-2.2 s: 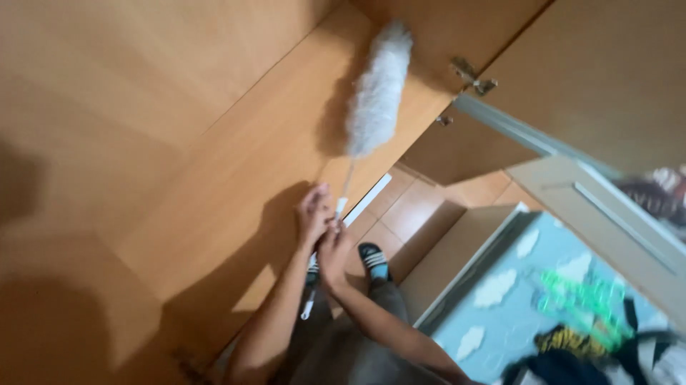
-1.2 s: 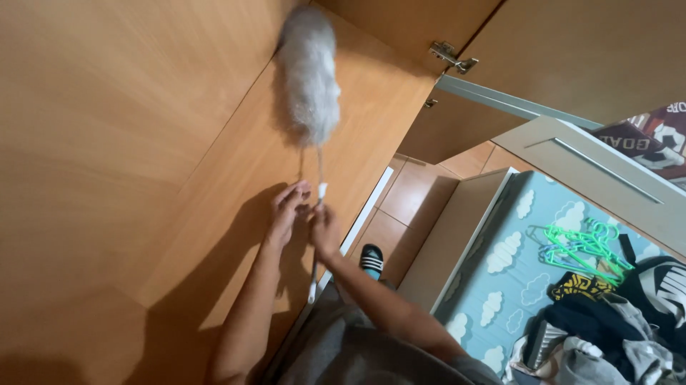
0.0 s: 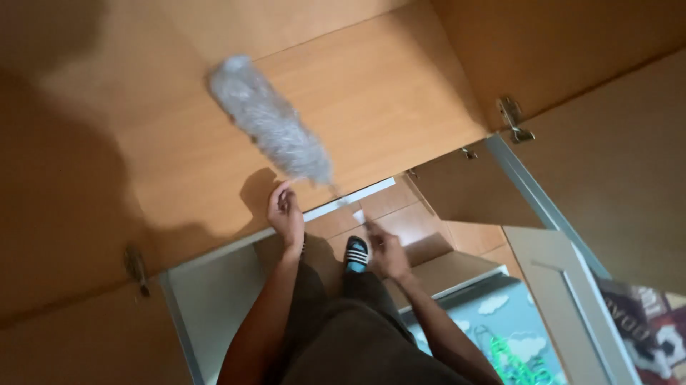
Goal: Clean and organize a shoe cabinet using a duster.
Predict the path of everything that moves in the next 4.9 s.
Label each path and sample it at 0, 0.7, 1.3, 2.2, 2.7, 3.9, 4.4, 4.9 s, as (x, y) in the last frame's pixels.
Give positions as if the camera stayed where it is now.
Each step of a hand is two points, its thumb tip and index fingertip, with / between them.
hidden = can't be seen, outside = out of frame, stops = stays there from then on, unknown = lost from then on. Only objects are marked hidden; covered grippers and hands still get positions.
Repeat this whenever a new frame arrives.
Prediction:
gray fluffy duster: (279, 130) (300, 120) (220, 221) outside outside outside outside (133, 226)
left hand: (293, 185)/(290, 179) (303, 251)/(296, 238) (285, 262)/(280, 250) (151, 341)/(126, 332) (125, 339)/(81, 331) (136, 324)/(117, 308) (155, 270)/(147, 252) (190, 250)/(182, 235)
right hand: (371, 231)/(367, 210) (344, 238)/(340, 222) (360, 259)/(350, 243) (209, 306)/(184, 291) (156, 310)/(137, 273) (120, 343)/(93, 306) (136, 326)/(103, 291) (246, 276)/(222, 253)

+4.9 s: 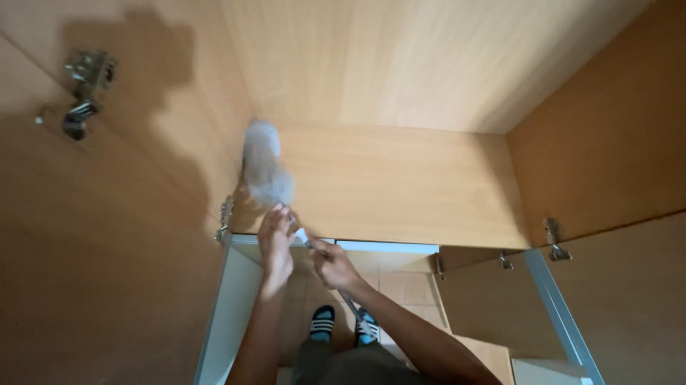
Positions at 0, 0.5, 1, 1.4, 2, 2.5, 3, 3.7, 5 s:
gray fluffy duster: (267, 176) (271, 86) (371, 61) (374, 70) (467, 106) (683, 138) (643, 150) outside (586, 140)
left hand: (282, 215)/(281, 204) (320, 186)/(315, 174) (344, 188)/(341, 176) (366, 195)/(366, 183) (471, 239)/(467, 211) (596, 240)/(591, 206) (581, 255)/(581, 236) (591, 250)/(593, 225) (517, 240)/(507, 212)
right hand: (314, 251)/(304, 227) (347, 213)/(343, 191) (398, 187)/(392, 175) (424, 205)/(422, 187) (486, 247)/(480, 231) (644, 250)/(649, 228) (640, 257)/(644, 240) (665, 251)/(672, 232) (557, 254)/(555, 243)

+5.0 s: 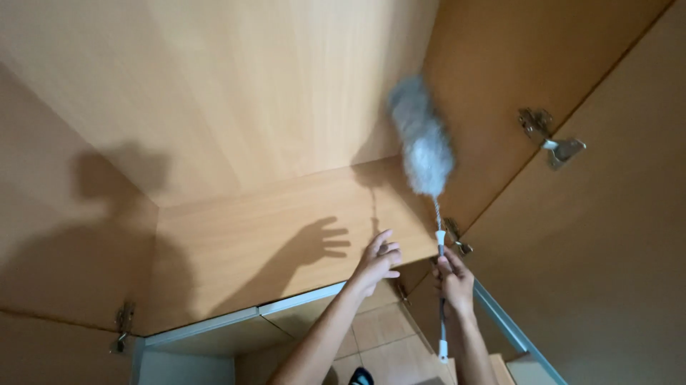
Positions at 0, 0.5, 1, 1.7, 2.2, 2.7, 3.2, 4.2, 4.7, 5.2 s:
gray fluffy duster: (424, 150) (433, 151) (481, 121) (333, 206) (315, 209) (293, 218) (269, 224) (230, 221) (209, 275) (210, 283)
left hand: (401, 255)/(392, 230) (459, 214)/(456, 185) (441, 243)/(437, 217) (351, 276)/(345, 255) (330, 284)/(320, 250) (305, 300)/(294, 266) (286, 310)/(272, 277) (301, 300)/(273, 288) (299, 297)/(270, 289) (311, 291)/(280, 292)
right hand: (442, 255)/(440, 245) (482, 234)/(480, 219) (468, 237)/(473, 225) (389, 301)/(384, 293) (361, 310)/(357, 300) (352, 313)/(346, 296) (339, 308)/(333, 301) (318, 255)/(310, 254) (323, 265)/(313, 263) (326, 252)/(315, 251)

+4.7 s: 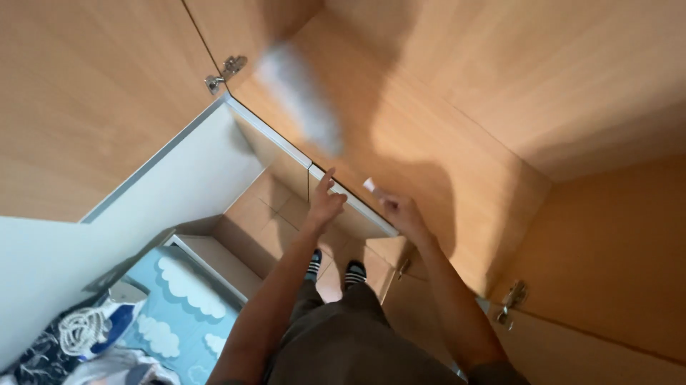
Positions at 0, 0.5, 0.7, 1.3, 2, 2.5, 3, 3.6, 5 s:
gray fluffy duster: (305, 107) (300, 113) (328, 97) (337, 85) (317, 163) (300, 163) (291, 137) (288, 106) (273, 33)
left hand: (343, 196)/(331, 166) (356, 205)/(335, 178) (356, 204)/(337, 178) (365, 200)/(350, 177) (351, 220)/(351, 192) (350, 219)/(347, 194) (331, 221)/(324, 198) (336, 223)/(330, 202) (330, 185)/(317, 162)
right hand: (386, 199)/(380, 188) (398, 191)/(391, 181) (398, 185)/(394, 176) (395, 174)/(390, 167) (418, 205)/(413, 197) (408, 193)/(402, 185) (393, 193)/(389, 185) (397, 173)/(393, 158) (345, 158)/(342, 135)

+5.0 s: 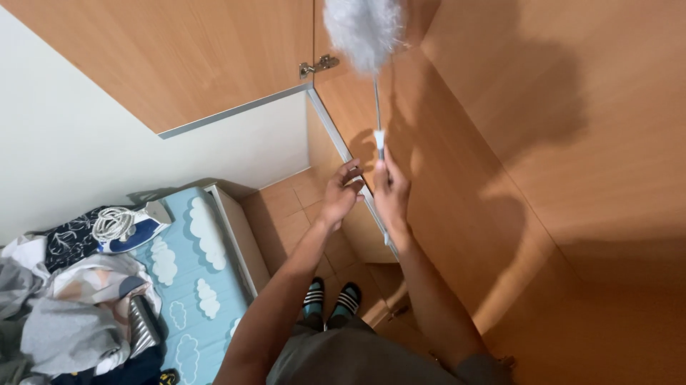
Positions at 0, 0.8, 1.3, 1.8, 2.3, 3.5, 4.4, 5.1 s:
gray fluffy duster: (367, 37) (389, 19) (371, 77) (394, 96) (420, 93) (425, 90) (474, 265) (501, 234)
left hand: (361, 183)/(358, 160) (361, 180)/(356, 157) (361, 196)/(359, 173) (361, 214)/(359, 193) (369, 216)/(369, 197) (400, 180)/(412, 172) (372, 223)/(395, 218) (407, 207)/(430, 207)
right hand: (383, 161)/(389, 142) (388, 138)/(389, 128) (378, 192)/(375, 181) (399, 189)/(395, 182) (418, 182)/(415, 175) (399, 201)/(406, 192) (359, 252)/(372, 255) (388, 206)/(403, 220)

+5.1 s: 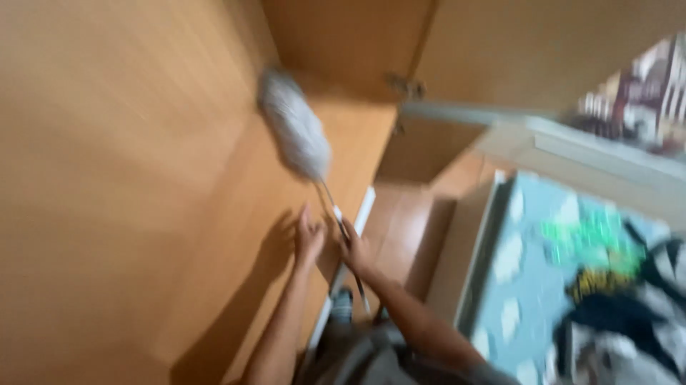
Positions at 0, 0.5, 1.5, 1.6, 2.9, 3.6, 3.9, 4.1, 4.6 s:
gray fluffy duster: (299, 134) (313, 118) (304, 158) (321, 149) (357, 21) outside (358, 51) outside outside
left hand: (321, 220)/(306, 202) (311, 211)/(298, 194) (341, 222)/(334, 201) (340, 222)/(335, 200) (352, 168)/(349, 147) (361, 156)/(360, 138) (357, 150)/(359, 138) (358, 137)/(359, 125) (384, 127)/(377, 112)
right hand: (339, 235)/(342, 215) (328, 227)/(332, 209) (367, 258)/(367, 243) (372, 254)/(373, 241) (463, 95)/(460, 79) (472, 63)/(471, 42) (476, 73)/(466, 60) (468, 57)/(468, 37) (467, 45)/(460, 25)

